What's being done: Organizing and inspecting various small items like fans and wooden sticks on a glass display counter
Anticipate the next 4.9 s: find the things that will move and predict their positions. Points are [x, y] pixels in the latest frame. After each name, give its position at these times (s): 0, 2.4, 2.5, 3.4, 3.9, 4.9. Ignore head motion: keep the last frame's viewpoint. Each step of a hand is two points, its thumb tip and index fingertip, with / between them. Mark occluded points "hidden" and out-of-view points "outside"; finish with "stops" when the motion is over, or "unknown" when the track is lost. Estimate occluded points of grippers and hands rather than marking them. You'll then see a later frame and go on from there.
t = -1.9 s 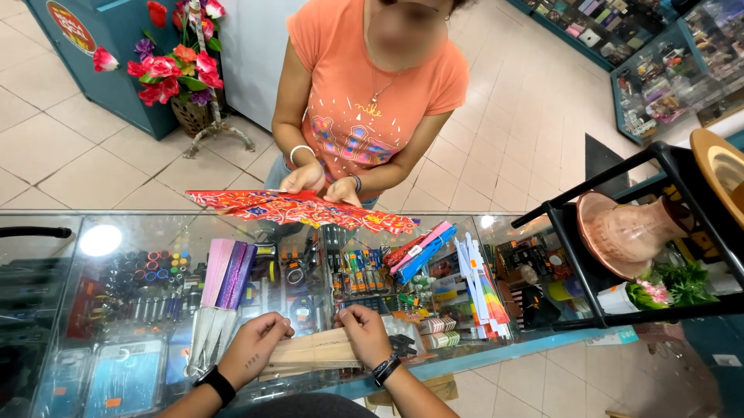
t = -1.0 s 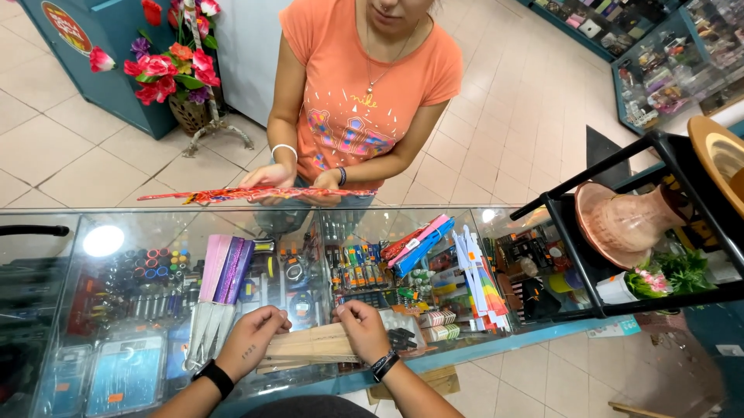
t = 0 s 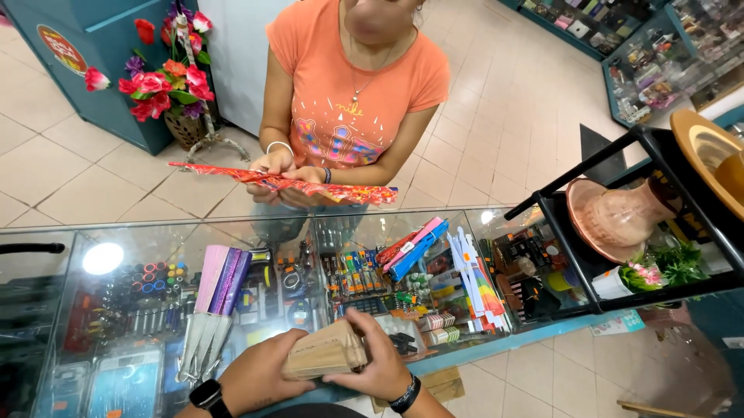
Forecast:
bundle of folded wooden fans: [320, 353] hidden [298, 317] [291, 331] [289, 338] [293, 339]

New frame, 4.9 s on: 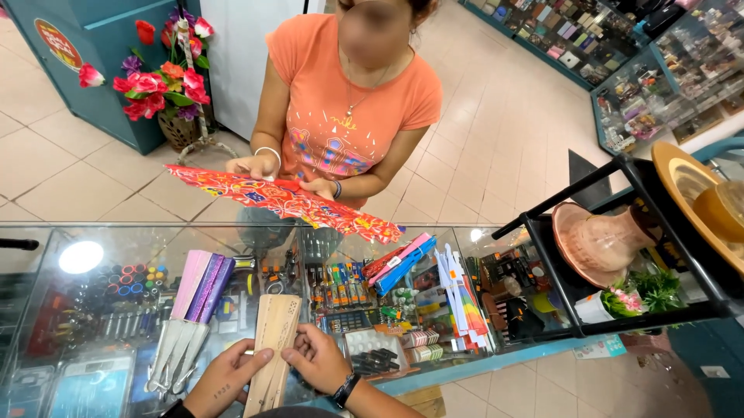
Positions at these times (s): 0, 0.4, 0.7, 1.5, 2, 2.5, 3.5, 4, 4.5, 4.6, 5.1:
bundle of folded wooden fans: [272, 351] [276, 341] [283, 332] [257, 300] [269, 296] [268, 293] [220, 247] [291, 332] [326, 353] stops
carved wooden folding fan: hidden hidden hidden hidden hidden hidden [303, 332] [346, 291] [308, 293] [315, 286] [362, 270]
left hand: [269, 351]/[270, 356] [274, 362]/[273, 334] [296, 358]/[288, 315] [284, 303]/[275, 288] [298, 315]/[290, 304] [289, 294]/[277, 281] [234, 238]/[231, 236] [304, 360]/[286, 333] [320, 311]/[327, 299] [319, 313]/[325, 314] [311, 322]/[315, 311]
right hand: [285, 352]/[288, 333] [281, 357]/[289, 321] [290, 340]/[289, 315] [284, 358]/[299, 349] [291, 350]/[300, 318] [298, 352]/[306, 347] [331, 382]/[341, 383] [350, 345]/[345, 335] [324, 332]/[324, 332] [333, 323]/[332, 325] [395, 294]/[396, 296]

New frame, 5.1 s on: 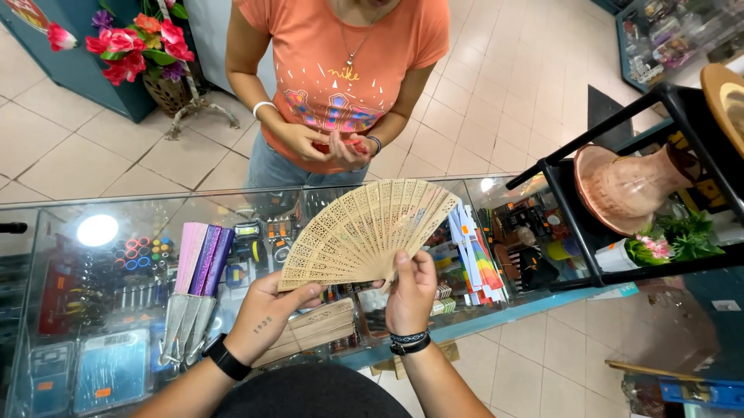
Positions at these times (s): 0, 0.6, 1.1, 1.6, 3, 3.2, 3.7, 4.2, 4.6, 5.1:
carved wooden folding fan: [366, 232] [393, 224] [409, 220] [434, 236] [623, 205] [628, 217] [481, 234] [381, 227] [318, 274] [327, 298]
left hand: [316, 289]/[320, 277] [357, 327]/[357, 296] [369, 329]/[365, 333] [357, 352]/[363, 343] [332, 332]/[329, 341] [329, 333]/[327, 342] [332, 337]/[333, 342] [322, 303]/[334, 283] [320, 287]/[330, 260] [327, 299]/[328, 302]
right hand: [403, 255]/[404, 257] [456, 233]/[449, 233] [474, 224]/[463, 223] [472, 204]/[456, 198] [700, 254]/[685, 266] [735, 271]/[721, 287] [552, 235]/[539, 217] [428, 265]/[431, 250] [319, 310]/[331, 267] [326, 323]/[318, 316]

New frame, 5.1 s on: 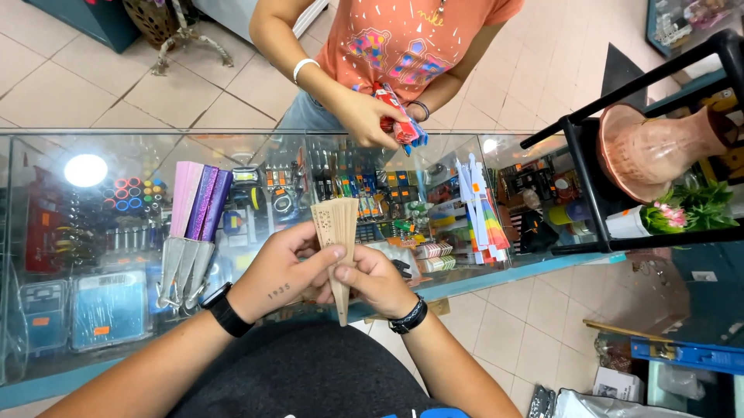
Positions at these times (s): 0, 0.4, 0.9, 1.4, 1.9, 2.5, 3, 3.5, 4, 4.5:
carved wooden folding fan: [337, 246] [331, 243] [322, 252] [296, 255] [328, 225] [317, 219] [365, 194] [398, 185] [390, 195] [354, 170]
left hand: [339, 248]/[339, 250] [342, 245]/[340, 231] [345, 261]/[354, 230] [302, 236]/[311, 240] [308, 221]/[315, 239] [326, 238]/[328, 219] [316, 233]/[317, 222] [321, 261]/[324, 246] [338, 279]/[350, 267] [319, 252]/[324, 236]
right hand: [335, 272]/[326, 264] [322, 275]/[322, 257] [317, 280]/[316, 269] [303, 293]/[301, 284] [337, 270]/[322, 276] [326, 267]/[319, 275] [401, 232]/[398, 222] [457, 213]/[453, 209] [469, 213]/[457, 188] [399, 226]/[403, 210]

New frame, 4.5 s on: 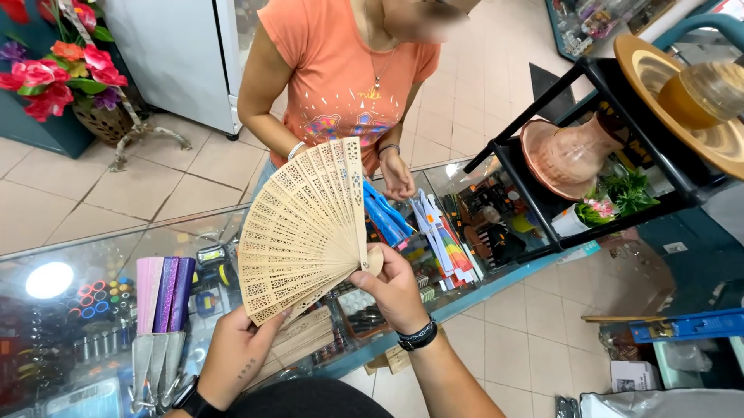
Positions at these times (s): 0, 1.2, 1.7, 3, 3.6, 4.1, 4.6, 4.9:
carved wooden folding fan: [305, 230] [324, 272] [321, 252] [330, 244] [420, 248] [563, 158] [654, 174] [641, 95]
left hand: [287, 314]/[290, 297] [292, 298]/[297, 275] [309, 314]/[308, 286] [276, 278]/[290, 291] [260, 314]/[273, 323] [246, 337]/[253, 349] stops
right hand: [355, 273]/[357, 256] [383, 242]/[381, 238] [373, 225]/[382, 203] [377, 227]/[386, 228] [413, 221]/[398, 210] [567, 187]/[558, 177] [688, 79]/[660, 55] outside

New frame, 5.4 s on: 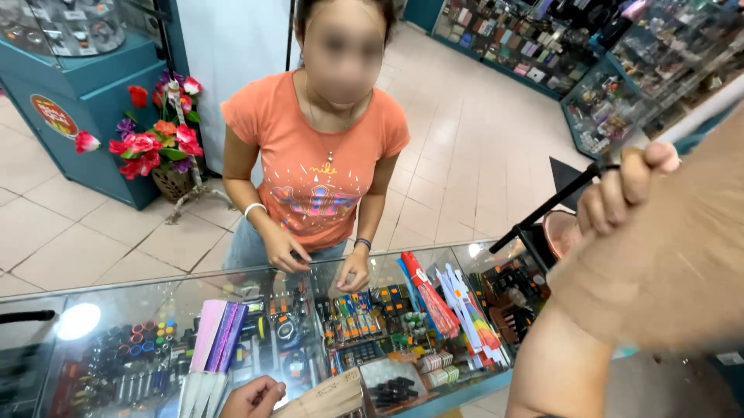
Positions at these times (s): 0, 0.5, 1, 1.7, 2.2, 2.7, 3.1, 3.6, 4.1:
bundle of folded wooden fans: [323, 401] [323, 401] [323, 401] [323, 401] [323, 401] [323, 401] [318, 402] [319, 387] [324, 384]
carved wooden folding fan: [668, 250] [477, 182] [414, 234] [319, 341] [321, 329] [340, 308] [349, 322] [322, 258] [322, 258]
left hand: [284, 384]/[280, 401] [283, 383]/[280, 402] [300, 365]/[304, 350] [325, 326]/[331, 322] [316, 328]/[323, 305] [309, 365]/[308, 342] outside/[305, 387] outside/[318, 391] [330, 416]/[328, 377]
right hand: [669, 146]/[636, 145] [508, 193]/[497, 190] [409, 273]/[408, 275] [324, 380]/[318, 377] [322, 363]/[318, 360] [359, 333]/[365, 338] [366, 338]/[372, 323] [356, 355]/[348, 329] [348, 348]/[342, 321]

